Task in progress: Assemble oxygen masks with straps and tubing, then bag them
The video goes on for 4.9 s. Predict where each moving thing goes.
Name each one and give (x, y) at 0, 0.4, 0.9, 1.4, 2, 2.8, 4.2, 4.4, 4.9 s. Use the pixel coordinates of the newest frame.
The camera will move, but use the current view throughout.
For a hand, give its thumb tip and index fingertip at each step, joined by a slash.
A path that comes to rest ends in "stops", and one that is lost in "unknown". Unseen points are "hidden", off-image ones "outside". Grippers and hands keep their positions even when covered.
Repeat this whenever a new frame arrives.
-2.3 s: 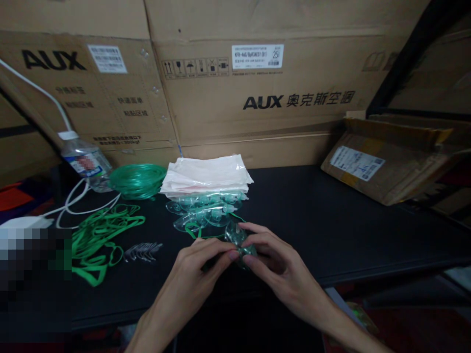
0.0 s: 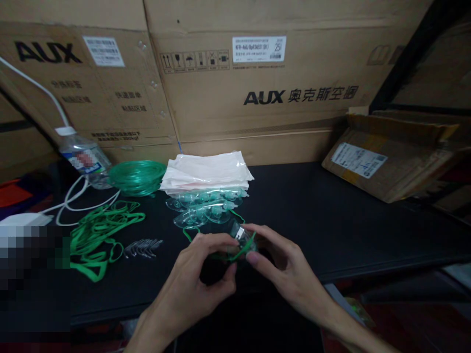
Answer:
clear oxygen mask: (241, 240) (266, 243) (274, 219) (272, 229) (274, 223) (260, 223) (259, 246) (259, 245) (252, 239)
green elastic strap: (237, 254) (235, 263) (238, 264) (238, 263) (241, 251) (231, 245) (248, 231) (248, 235) (246, 236)
left hand: (227, 263)/(236, 245) (220, 238)/(225, 241) (229, 248)/(242, 253) (232, 244)/(241, 237) (240, 222)/(244, 227) (244, 214)/(250, 213) (253, 237)/(263, 228) (255, 247)/(263, 231) (248, 244)/(254, 236)
right hand: (245, 253)/(238, 230) (270, 260)/(257, 239) (281, 231)/(267, 219) (279, 243)/(267, 224) (273, 236)/(267, 218) (257, 235)/(258, 213) (261, 230)/(259, 233) (260, 234)/(259, 237) (259, 235)/(258, 242)

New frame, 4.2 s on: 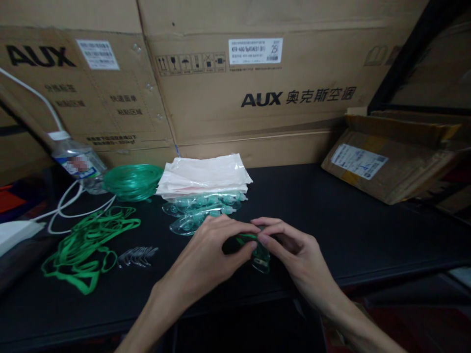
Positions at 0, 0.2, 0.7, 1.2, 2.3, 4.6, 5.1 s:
clear oxygen mask: (258, 254) (258, 253) (251, 247) (245, 236) (258, 232) (272, 214) (284, 212)
green elastic strap: (247, 238) (247, 242) (244, 243) (248, 233) (225, 239) (247, 252) (254, 255)
coil of green tubing: hidden hidden hidden hidden hidden (86, 149) (78, 109)
left hand: (252, 244)/(262, 234) (255, 255)/(262, 238) (247, 252)/(253, 243) (237, 241)/(243, 234) (246, 229)/(251, 213) (75, 127)/(77, 126) (49, 94)/(62, 98)
right hand: (260, 237)/(258, 240) (259, 242)/(258, 245) (258, 242)/(257, 250) (281, 225)/(280, 232) (256, 249)/(258, 219) (282, 217)/(267, 209) (293, 213)/(277, 206)

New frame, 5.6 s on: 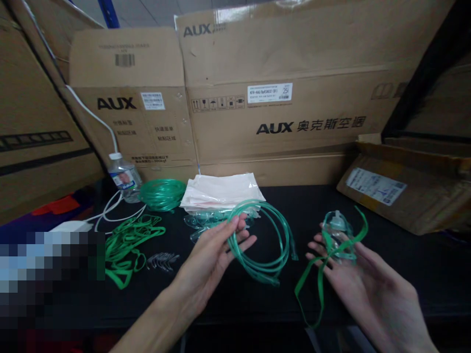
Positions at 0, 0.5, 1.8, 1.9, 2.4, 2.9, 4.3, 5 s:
clear oxygen mask: (339, 236) (321, 247) (319, 246) (319, 253) (316, 278) (312, 282) (300, 281) (298, 281)
green elastic strap: (318, 273) (311, 295) (309, 256) (308, 262) (313, 242) (318, 245) (336, 259) (334, 257)
coil of green tubing: (261, 241) (263, 270) (261, 267) (262, 268) (261, 263) stops
left hand: (237, 221)/(244, 218) (225, 266)/(221, 242) (275, 304)/(285, 296) (277, 298)/(287, 292) (283, 284)/(284, 278) (281, 287)/(284, 281) (276, 287)/(277, 286) (276, 283)/(282, 295)
right hand: (351, 237)/(329, 228) (335, 247)/(314, 241) (316, 246)/(312, 240) (316, 254)/(311, 246) (307, 290)/(292, 274) (303, 291)/(285, 275) (295, 286)/(281, 276) (298, 288)/(285, 276)

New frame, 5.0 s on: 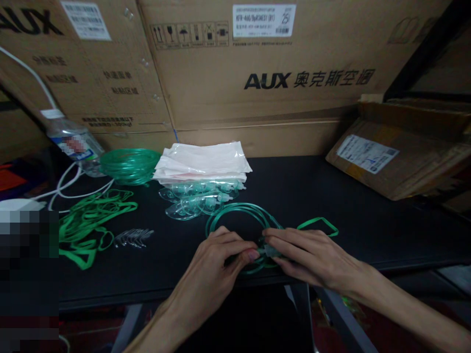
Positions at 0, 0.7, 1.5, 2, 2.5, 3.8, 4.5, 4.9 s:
clear oxygen mask: (278, 250) (293, 248) (307, 239) (305, 219) (302, 216) (308, 228) (309, 221) (296, 228)
green elastic strap: (319, 226) (327, 231) (318, 262) (319, 218) (310, 211) (309, 234) (315, 219) (299, 229)
coil of green tubing: (241, 235) (237, 241) (254, 237) (258, 234) (259, 234) (276, 227) (291, 187) (283, 191)
left hand: (256, 254)/(262, 264) (258, 251)/(272, 245) (238, 263)/(251, 256) (227, 240)/(234, 232) (234, 233)/(235, 216) (267, 194)/(270, 199) (320, 261)/(277, 190) (289, 225)/(286, 224)
right hand: (278, 258)/(265, 246) (273, 250)/(268, 254) (316, 244)/(296, 228) (334, 222)/(318, 208) (319, 196)/(317, 205) (294, 212)/(290, 219) (303, 189)/(302, 196) (295, 193)/(293, 196)

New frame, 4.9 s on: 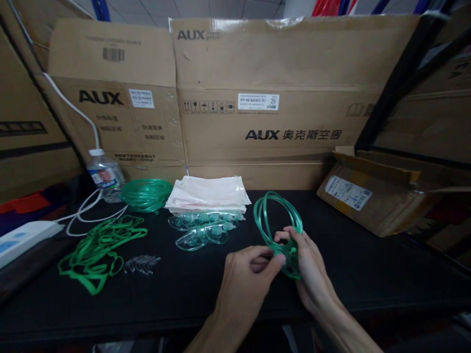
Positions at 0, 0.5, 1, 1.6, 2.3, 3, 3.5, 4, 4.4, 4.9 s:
clear oxygen mask: (289, 259) (277, 239) (291, 239) (298, 233) (308, 243) (340, 250) (343, 264) (349, 271) (345, 272) (352, 281)
green elastic strap: (292, 260) (290, 240) (305, 235) (312, 227) (307, 233) (341, 238) (348, 253) (354, 258) (350, 261) (361, 271)
coil of green tubing: (277, 224) (277, 220) (273, 230) (283, 235) (294, 253) (319, 263) (321, 279) (323, 285) (322, 288) (331, 302)
white and clear packaging bag: hidden hidden hidden hidden (214, 189) (252, 198) (250, 208) (253, 207) (276, 233) (279, 232)
left hand: (283, 255)/(281, 255) (262, 232)/(257, 235) (271, 238)/(278, 240) (295, 269)/(297, 303) (184, 199)/(191, 198) (208, 191)/(220, 186) (215, 190)/(223, 185) (271, 238)/(265, 226) (274, 274)/(273, 244) (275, 267)/(275, 264)
right hand: (287, 226)/(286, 228) (295, 225)/(291, 224) (313, 228)/(282, 222) (294, 223)/(288, 222) (299, 228)/(295, 232) (331, 237)/(325, 245) (325, 247)/(336, 270) (326, 251)/(323, 256) (326, 254)/(317, 251) (338, 269)/(328, 268)

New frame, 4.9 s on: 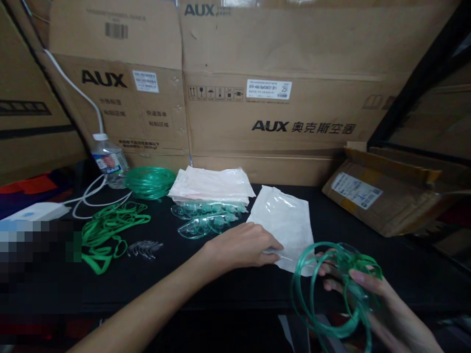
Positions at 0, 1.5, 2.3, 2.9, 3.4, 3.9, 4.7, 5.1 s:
clear oxygen mask: (355, 277) (347, 266) (289, 247) (284, 238) (275, 242) (273, 243) (269, 210) (264, 207)
green elastic strap: (366, 269) (369, 254) (302, 241) (294, 227) (282, 226) (277, 249) (278, 213) (276, 219)
coil of green tubing: (331, 296) (309, 276) (268, 246) (270, 237) (260, 250) (251, 240) (253, 219) (247, 214)
white and clear packaging bag: (282, 226) (350, 186) (283, 149) (240, 187) (233, 194) (243, 202) (256, 190) (250, 192)
left hand: (276, 260)/(276, 257) (337, 223)/(340, 225) (265, 238)/(270, 230) (261, 226)/(263, 223) (271, 215)/(272, 212) (279, 234)/(282, 230) (286, 232)/(289, 228) (282, 218)/(286, 216)
right hand: (342, 265)/(330, 263) (332, 237)/(339, 245) (290, 223)/(282, 212) (284, 216)/(280, 209) (271, 221)/(269, 214) (272, 224)/(269, 223) (274, 224)/(275, 219) (267, 219)/(264, 204)

